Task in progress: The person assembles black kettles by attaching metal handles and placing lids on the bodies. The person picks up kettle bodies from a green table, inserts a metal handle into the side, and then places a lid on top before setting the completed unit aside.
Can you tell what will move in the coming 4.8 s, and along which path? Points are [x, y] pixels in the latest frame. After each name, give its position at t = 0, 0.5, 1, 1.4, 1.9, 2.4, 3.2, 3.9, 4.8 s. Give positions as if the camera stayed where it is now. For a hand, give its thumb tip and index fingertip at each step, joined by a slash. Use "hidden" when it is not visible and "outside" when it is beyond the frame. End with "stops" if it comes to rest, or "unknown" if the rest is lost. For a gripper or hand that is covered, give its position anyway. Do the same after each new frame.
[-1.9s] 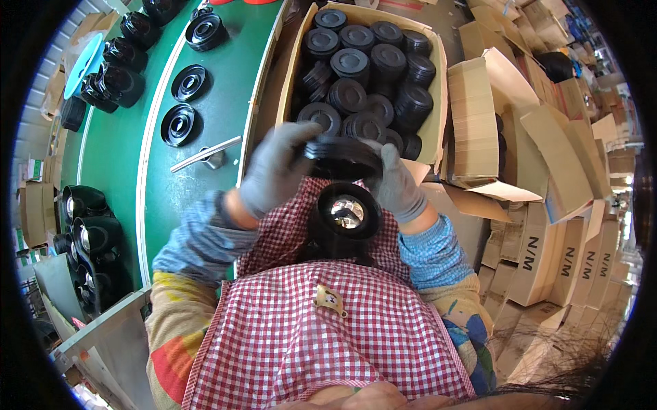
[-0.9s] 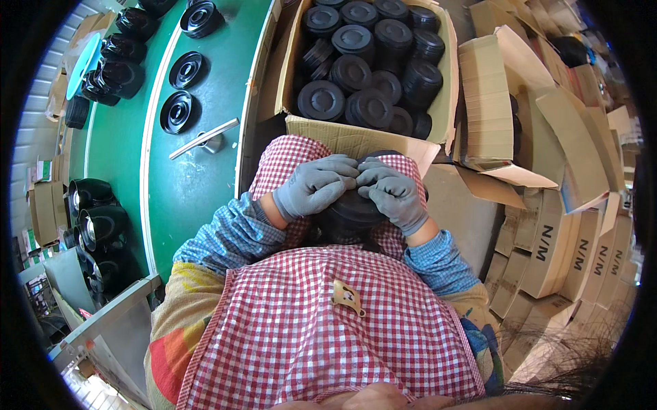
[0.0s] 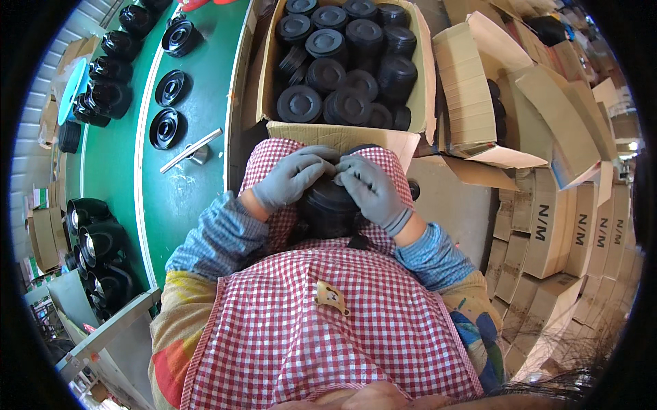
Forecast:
round black plastic lid: [333, 192] [339, 199] [333, 183] [333, 191] [347, 177] [334, 191] [326, 179] stops
metal T-handle wrench: [194, 152] [194, 152] [194, 152] [194, 152] [194, 152] [194, 152] [194, 152] [329, 155] [342, 171]
left hand: [322, 167]/[333, 171] [345, 220]/[346, 152] [339, 192]/[330, 136] [333, 172]/[332, 160] [371, 153]/[363, 151] [348, 170]/[362, 166] [296, 128]/[294, 104] [305, 160]/[310, 146] [331, 169]/[325, 171]
right hand: [344, 180]/[340, 172] [347, 187]/[341, 159] [339, 197]/[334, 164] [340, 201]/[348, 140] [293, 247]/[263, 206] [329, 219]/[301, 188] [347, 176]/[339, 129] [357, 162]/[349, 139] [351, 180]/[322, 130]

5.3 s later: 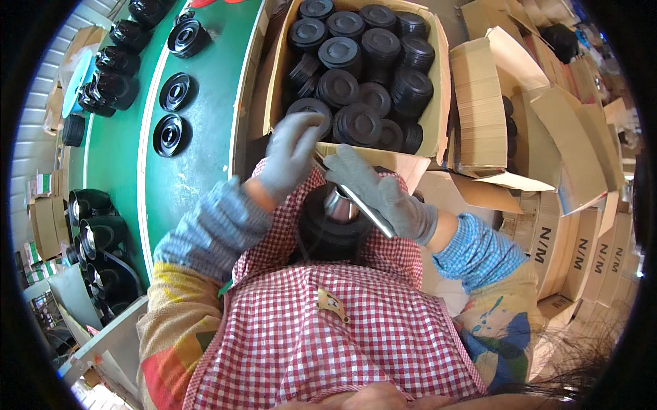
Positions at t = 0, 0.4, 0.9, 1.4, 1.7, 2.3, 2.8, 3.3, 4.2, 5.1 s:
black kettle body: [333, 244] [333, 244] [333, 244] [333, 244] [333, 232] [103, 163] [95, 127] [99, 117] stops
round black plastic lid: [335, 216] [335, 216] [335, 216] [335, 216] [338, 199] hidden hidden hidden hidden hidden
metal T-handle wrench: [347, 197] [328, 192] [340, 183] [340, 172] [393, 127] [215, 157] [186, 172] stops
black kettle body: [90, 204] [90, 204] [90, 204] [90, 204] [90, 204] [90, 204] [90, 204] [88, 202] [279, 258] [323, 235]
left hand: [321, 136]/[319, 122] [394, 242]/[389, 229] [376, 258]/[376, 247] [293, 168]/[306, 168] [288, 262]/[301, 260] [114, 188]/[116, 181] [99, 126]/[102, 133] [87, 197]/[77, 199] [265, 252]/[269, 243] [163, 141]/[154, 140]
right hand: [383, 177]/[332, 158] [380, 139]/[320, 145] [329, 161]/[332, 174] [373, 164]/[376, 170] [418, 148]/[405, 156] [249, 150]/[255, 147] [250, 166]/[245, 153] [366, 162]/[364, 154] [314, 227]/[302, 191] [345, 221]/[336, 183]

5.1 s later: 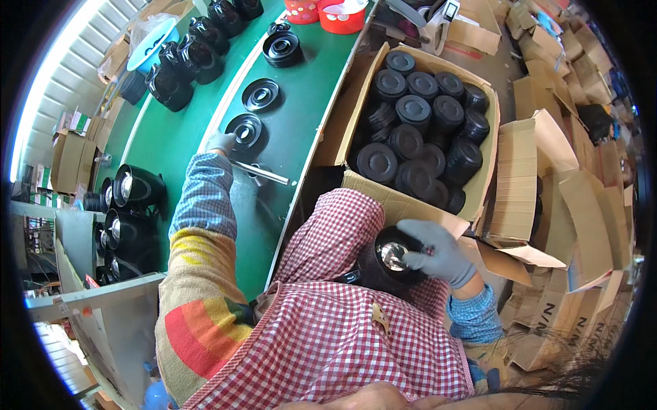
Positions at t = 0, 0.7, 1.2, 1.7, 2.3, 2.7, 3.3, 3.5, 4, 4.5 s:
black kettle body: [388, 264] [394, 271] [392, 285] [388, 283] [385, 283] [382, 288] [375, 282] [379, 283] stops
round black plastic lid: [244, 132] [418, 224] [402, 262] [396, 264] [402, 257] [397, 263] [388, 258] [395, 257] [398, 255] [401, 260]
left hand: [231, 136]/[220, 132] [402, 228]/[418, 194] [396, 243]/[404, 247] [390, 248]/[400, 251] [387, 225]/[409, 220] [389, 259]/[399, 241] [400, 235]/[408, 213] [395, 240]/[411, 234] [402, 219]/[407, 223] [398, 234]/[408, 238]
right hand: [403, 258]/[401, 225] [457, 226]/[425, 211] [416, 264]/[412, 261] [408, 261]/[408, 263] [438, 256]/[431, 219] [403, 251]/[401, 224] [381, 294]/[399, 234] [398, 287]/[401, 227] [415, 269]/[405, 239] [414, 271]/[409, 249]

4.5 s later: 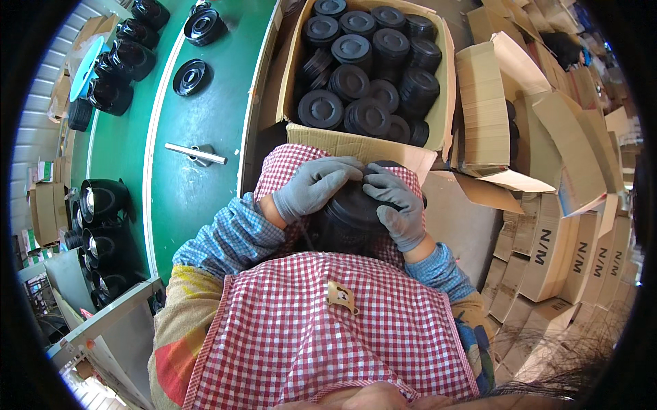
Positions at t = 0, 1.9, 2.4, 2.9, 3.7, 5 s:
left hand: [344, 174]/[360, 177] [351, 182]/[367, 184] [346, 197]/[363, 193] [335, 221]/[348, 174] [346, 203]/[359, 186] [337, 183]/[333, 137]
right hand: [375, 213]/[366, 189] [373, 194]/[368, 191] [370, 201]/[366, 197] [380, 220]/[369, 170] [364, 220]/[361, 189] [357, 250]/[342, 202]

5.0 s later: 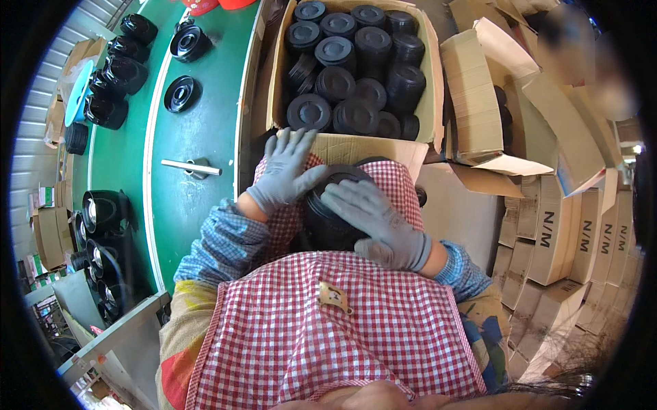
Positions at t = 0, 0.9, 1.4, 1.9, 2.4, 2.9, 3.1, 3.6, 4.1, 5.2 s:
metal T-handle wrench: [193, 167] [193, 167] [193, 167] [193, 167] [298, 145] [350, 168] [348, 166] [349, 182] [357, 161] [352, 172]
round black plastic lid: [339, 197] [346, 178] [341, 190] stops
left hand: [327, 181]/[321, 137] [366, 159]/[364, 150] [357, 177]/[373, 167] [229, 137]/[231, 107] [273, 161]/[265, 147] [323, 165]/[322, 156] [321, 159]/[324, 150] [330, 155]/[327, 164] [353, 207]/[369, 178] [310, 155]/[321, 142]
right hand: [350, 245]/[333, 199] [303, 241]/[271, 194] [364, 213]/[336, 172] [389, 150]/[387, 117] [328, 155]/[313, 103] [373, 176]/[362, 160] [367, 180]/[358, 157] [364, 202]/[334, 159] [399, 121]/[328, 122] [367, 152]/[370, 150]

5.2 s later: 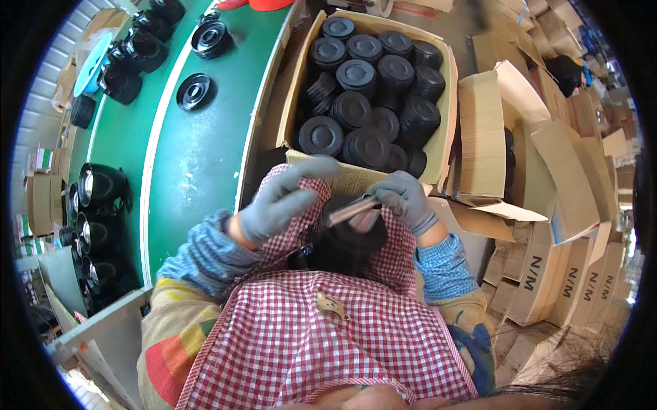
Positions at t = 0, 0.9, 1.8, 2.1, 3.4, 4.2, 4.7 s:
metal T-handle wrench: [357, 212] [226, 151] [216, 158] [212, 169] stops
black kettle body: [344, 254] [134, 173] [154, 175] [163, 172] [348, 229] [332, 259] [341, 257]
round black plastic lid: [354, 230] [168, 157] [186, 150] [199, 145] [366, 179] [349, 226] [355, 226]
left hand: [323, 200]/[335, 188] [114, 214]/[129, 213] [142, 219]/[154, 203] [149, 218]/[164, 208] [356, 162]/[370, 158] [344, 197]/[361, 191] [334, 179]/[348, 176]
right hand: [376, 196]/[377, 191] [242, 153]/[244, 142] [244, 172]/[239, 153] [205, 206]/[209, 137] [390, 194]/[383, 176] [330, 279]/[329, 246] [381, 259]/[386, 203]

